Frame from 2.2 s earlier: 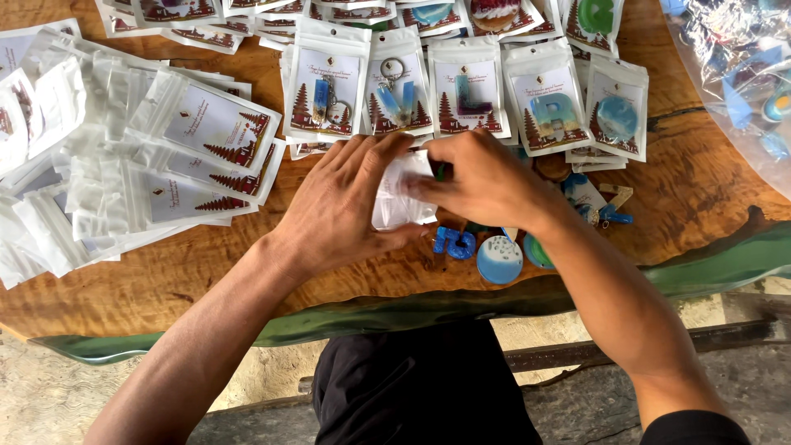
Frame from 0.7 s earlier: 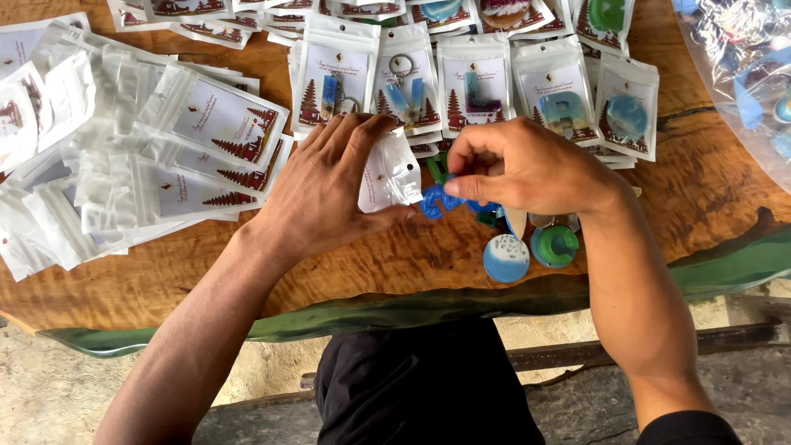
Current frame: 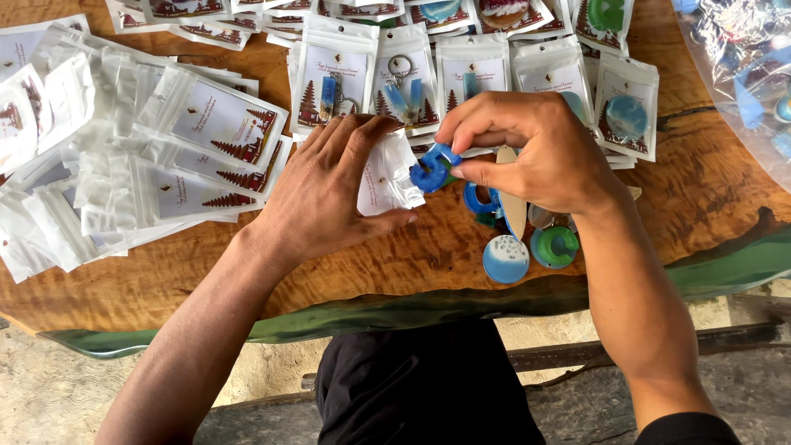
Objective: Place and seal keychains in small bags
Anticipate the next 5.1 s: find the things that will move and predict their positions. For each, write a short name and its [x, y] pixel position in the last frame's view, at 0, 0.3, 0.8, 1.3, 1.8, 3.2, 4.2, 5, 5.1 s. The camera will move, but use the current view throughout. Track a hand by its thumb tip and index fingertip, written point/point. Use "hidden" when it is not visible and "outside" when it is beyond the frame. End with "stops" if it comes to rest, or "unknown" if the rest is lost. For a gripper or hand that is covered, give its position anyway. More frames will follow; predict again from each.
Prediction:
small white printed zip pouch: [383, 176] [384, 177] [383, 181] [387, 186] [407, 198] [412, 172] [382, 206] [392, 212] [394, 212]
blue number 5 keychain: [434, 168] [433, 167] [414, 172] [399, 177] [396, 201] [388, 174] [371, 230] [389, 238] [390, 238]
left hand: [417, 216]/[390, 122] [417, 216]/[393, 123] [421, 216]/[395, 124] [425, 217]/[405, 129] [437, 232]/[419, 137] [386, 207]/[381, 156] [387, 182]/[388, 174] [386, 169]/[371, 190] [384, 169]/[371, 189]
right hand: [454, 175]/[458, 152] [450, 173]/[456, 154] [434, 178]/[436, 165] [422, 193]/[418, 163] [406, 198]/[391, 153] [439, 187]/[446, 131] [403, 188]/[419, 200] [406, 178]/[427, 196] [409, 177]/[428, 192]

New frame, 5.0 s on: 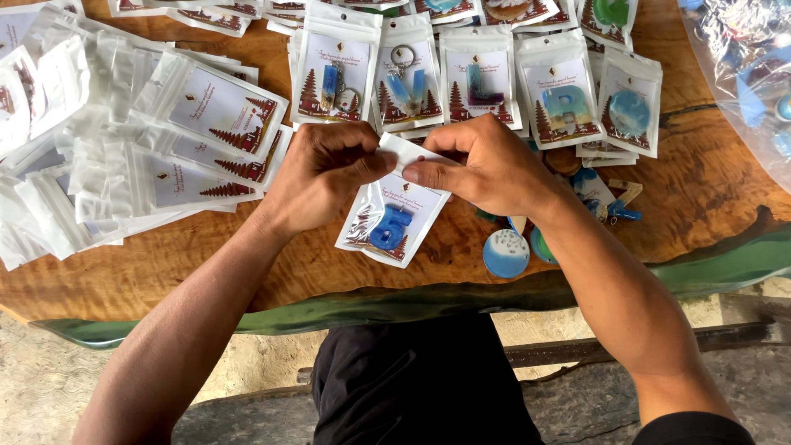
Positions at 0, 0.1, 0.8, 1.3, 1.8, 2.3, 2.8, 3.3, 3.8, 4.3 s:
small white printed zip pouch: [393, 203] [394, 203] [387, 203] [374, 196] [391, 150] [515, 45] [433, 85] [387, 64] stops
blue number 5 keychain: [389, 227] [390, 228] [380, 228] [369, 222] [392, 180] [514, 59] [437, 112] [392, 91] stops
left hand: [387, 158]/[371, 179] [385, 158]/[371, 179] [386, 154]/[372, 174] [383, 151]/[353, 171] [358, 119]/[358, 141] [247, 70]/[274, 71] [357, 133]/[329, 60] [386, 138]/[361, 60] [363, 119]/[363, 72] [367, 131]/[362, 77]
right hand: [408, 168]/[428, 186] [411, 167]/[429, 183] [416, 176]/[428, 187] [412, 174]/[421, 186] [431, 152]/[427, 149] [556, 38]/[545, 45] [464, 87]/[464, 70] [423, 145]/[433, 56] [426, 125]/[423, 97] [437, 113]/[430, 98]

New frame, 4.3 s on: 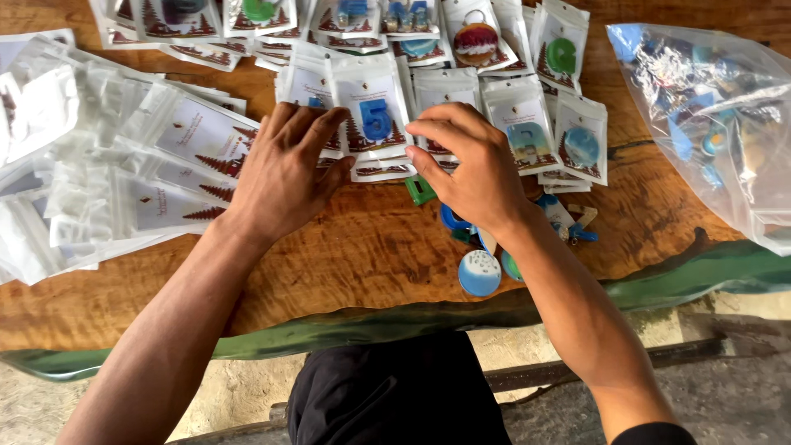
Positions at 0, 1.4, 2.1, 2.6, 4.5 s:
large clear zip bag of keychains: [711, 124] outside [747, 147] [743, 149] [724, 128]
left hand: [349, 161]/[345, 113] [453, 215]/[464, 202] [464, 238]/[472, 228] [462, 238]/[476, 229] [461, 230]/[471, 217]
right hand: [414, 146]/[407, 133] [742, 191]/[789, 132] [700, 147]/[711, 113] [724, 178]/[745, 151] [709, 101]/[696, 30]

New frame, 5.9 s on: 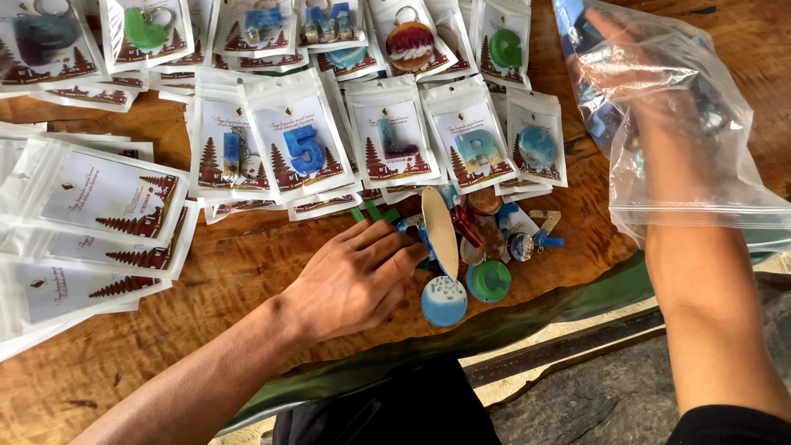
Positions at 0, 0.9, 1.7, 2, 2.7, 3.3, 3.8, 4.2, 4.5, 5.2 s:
large clear zip bag of keychains: [667, 124] [693, 124] [669, 130] [665, 130] [695, 131] [694, 141] [684, 144] [674, 142] [673, 143] [657, 146]
handful of colorful resin keychains: hidden hidden hidden hidden hidden [691, 99] [680, 126] [683, 173] [706, 252] [569, 230]
left hand: [409, 270]/[421, 251] [429, 274]/[428, 240] [416, 265]/[425, 236] [416, 265]/[424, 236] [415, 262]/[421, 234] [413, 259]/[421, 233] stops
right hand: [586, 54]/[589, 16] [621, 42]/[634, 39] [590, 74]/[606, 30] [603, 46]/[598, 24] [640, 48]/[659, 0] [693, 62]/[705, 60] [679, 101]/[718, 61] [677, 148]/[690, 130] [691, 230]/[728, 200] [561, 229]/[567, 206]

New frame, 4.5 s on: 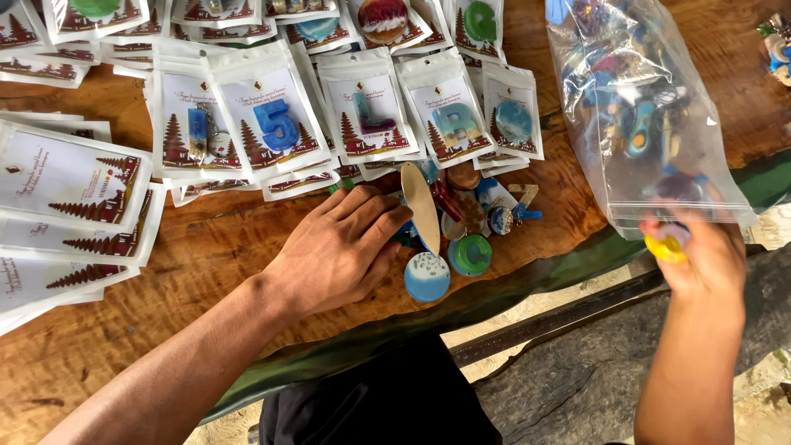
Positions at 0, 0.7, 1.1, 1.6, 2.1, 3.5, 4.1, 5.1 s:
handful of colorful resin keychains: [674, 222] [547, 206] [501, 200] [496, 203] [494, 203] [501, 213] [517, 212] [517, 212]
small white printed zip pouch: [67, 176] [67, 176] [67, 176] [67, 176] [67, 176] [60, 165] [60, 161] [270, 89]
left hand: [398, 239]/[405, 213] [394, 237]/[402, 210] [393, 237]/[404, 212] [393, 237]/[403, 212] [423, 295]/[422, 229] [84, 195]/outside [79, 187]/outside [284, 176]/[278, 143]
right hand: [661, 202]/[693, 172] [540, 205]/[545, 182] [505, 200]/[488, 175] [478, 212]/[486, 174] [481, 217]/[496, 162] [508, 207]/[517, 177] [544, 200]/[550, 174] [291, 223]/[315, 161]

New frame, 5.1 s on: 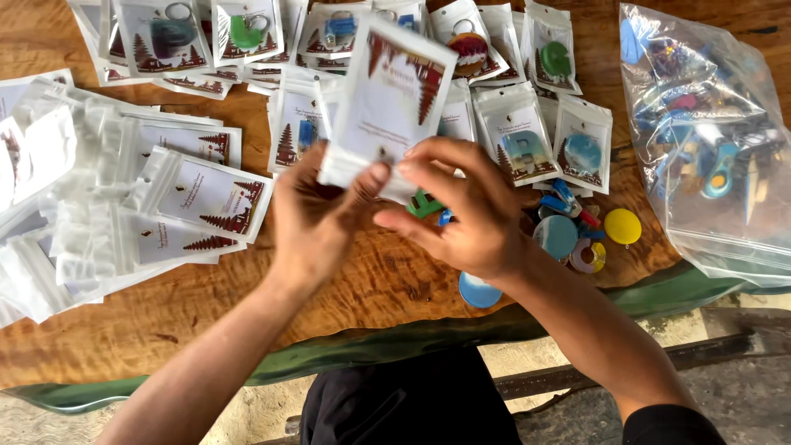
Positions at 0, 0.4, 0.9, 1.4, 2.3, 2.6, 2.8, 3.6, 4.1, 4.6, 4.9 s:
small white printed zip pouch: [389, 105] [374, 163] [361, 153] [362, 152] [361, 156] [347, 213] [339, 268] [385, 244] [394, 232] [395, 235] [402, 233]
dark red letter keychain: [509, 216] [509, 216] [509, 216] [509, 216] [509, 216] [509, 216] [509, 216] [509, 216] [509, 216] [508, 198] [511, 172]
left hand: [382, 174]/[379, 149] [398, 197]/[400, 189] [413, 200]/[398, 199] [403, 210]/[385, 217] [423, 221]/[407, 225] [415, 319]/[379, 273] [377, 337]/[385, 203] [411, 286]/[400, 199] [429, 276]/[403, 189] [430, 279]/[407, 196] [437, 275]/[409, 188]
right hand: [380, 214]/[409, 164] [389, 203]/[399, 168] [418, 193]/[404, 175] [411, 214]/[406, 185] [426, 181]/[416, 176] [389, 225]/[399, 215] [370, 269]/[369, 260] [380, 232]/[404, 207] [509, 238]/[516, 202] [507, 199]/[515, 187] [516, 170]/[514, 159]

